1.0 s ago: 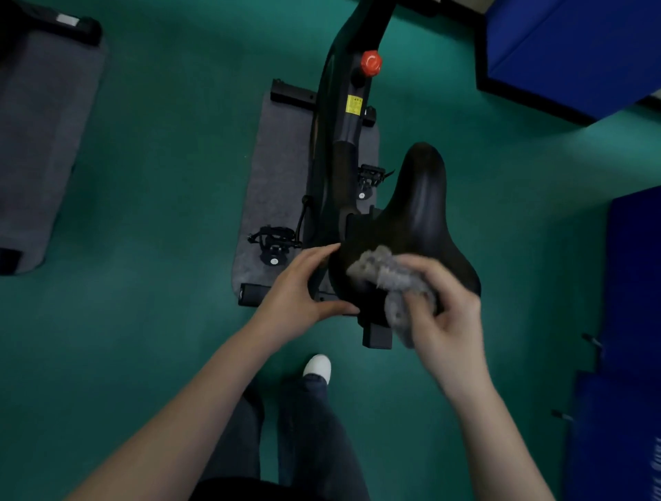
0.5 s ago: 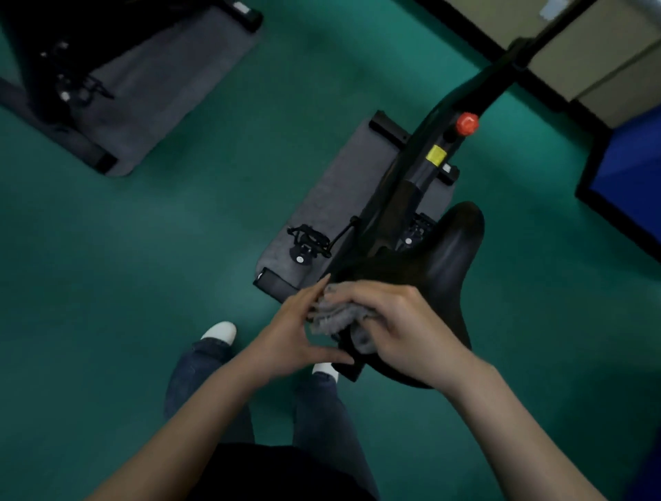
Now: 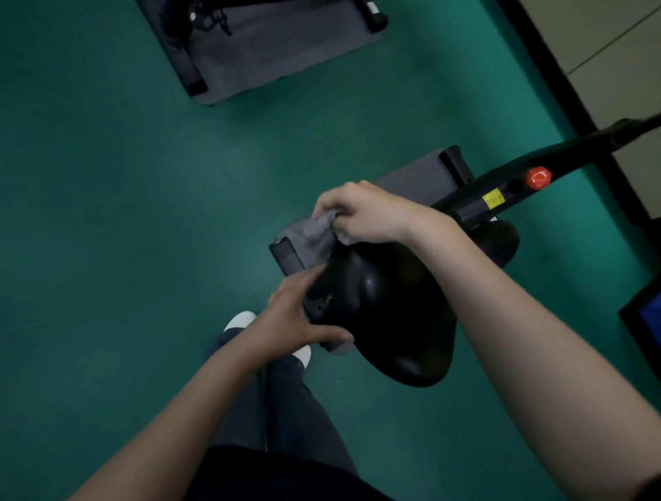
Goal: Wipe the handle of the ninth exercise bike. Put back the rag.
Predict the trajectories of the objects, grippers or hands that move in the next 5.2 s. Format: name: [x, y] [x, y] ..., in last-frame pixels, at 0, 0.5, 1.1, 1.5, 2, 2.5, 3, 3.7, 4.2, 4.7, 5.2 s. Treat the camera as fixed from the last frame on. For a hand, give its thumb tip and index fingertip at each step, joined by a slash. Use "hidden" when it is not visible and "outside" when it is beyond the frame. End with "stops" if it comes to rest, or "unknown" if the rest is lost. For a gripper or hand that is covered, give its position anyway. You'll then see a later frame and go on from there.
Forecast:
gray cleaning rag: [318, 233] [337, 282] [393, 296] [419, 363] [491, 451] outside outside outside outside outside outside
left hand: [354, 338]/[334, 260] [364, 343]/[347, 278] [360, 347]/[343, 278] [363, 352]/[354, 290] [300, 328]/[309, 285] [426, 347]/[455, 312] outside outside outside outside outside
right hand: [344, 217]/[313, 220] [345, 271]/[312, 281] [410, 289]/[376, 280] [431, 367]/[411, 357] [497, 441]/[513, 431] outside outside outside outside outside outside

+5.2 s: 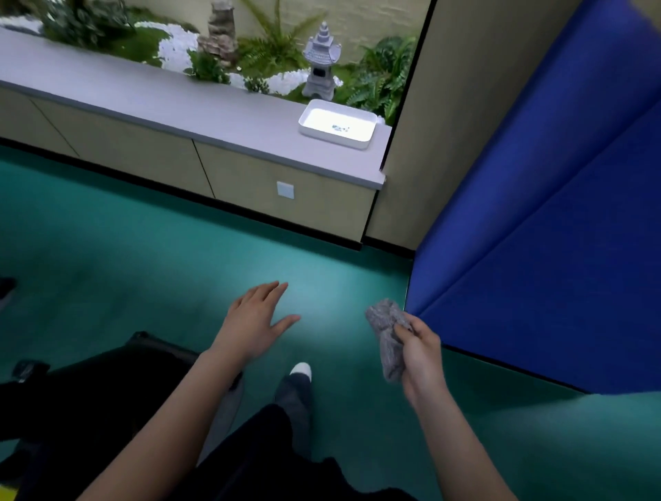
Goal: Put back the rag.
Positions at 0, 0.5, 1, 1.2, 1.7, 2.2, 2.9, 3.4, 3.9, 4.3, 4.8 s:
gray cleaning rag: [388, 334] [367, 205] [380, 135] [373, 115] [338, 68] [327, 30] [330, 22] [332, 32] [337, 55] [338, 96] [336, 123]
left hand: [296, 312]/[283, 278] [283, 196]/[272, 179] [309, 127]/[297, 116] [313, 109]/[301, 100] [295, 61]/[288, 55] [318, 14]/[321, 19] [323, 10]/[329, 11] [312, 18]/[324, 31] [328, 48]/[332, 54] [328, 87]/[327, 91] [329, 112]/[325, 116]
right hand: [394, 326]/[389, 314] [372, 200]/[365, 191] [383, 131]/[379, 124] [376, 111]/[373, 103] [343, 66]/[340, 59] [331, 26]/[332, 23] [336, 15]/[335, 27] [346, 25]/[344, 25] [347, 47]/[346, 45] [347, 90]/[350, 94] [346, 120]/[351, 123]

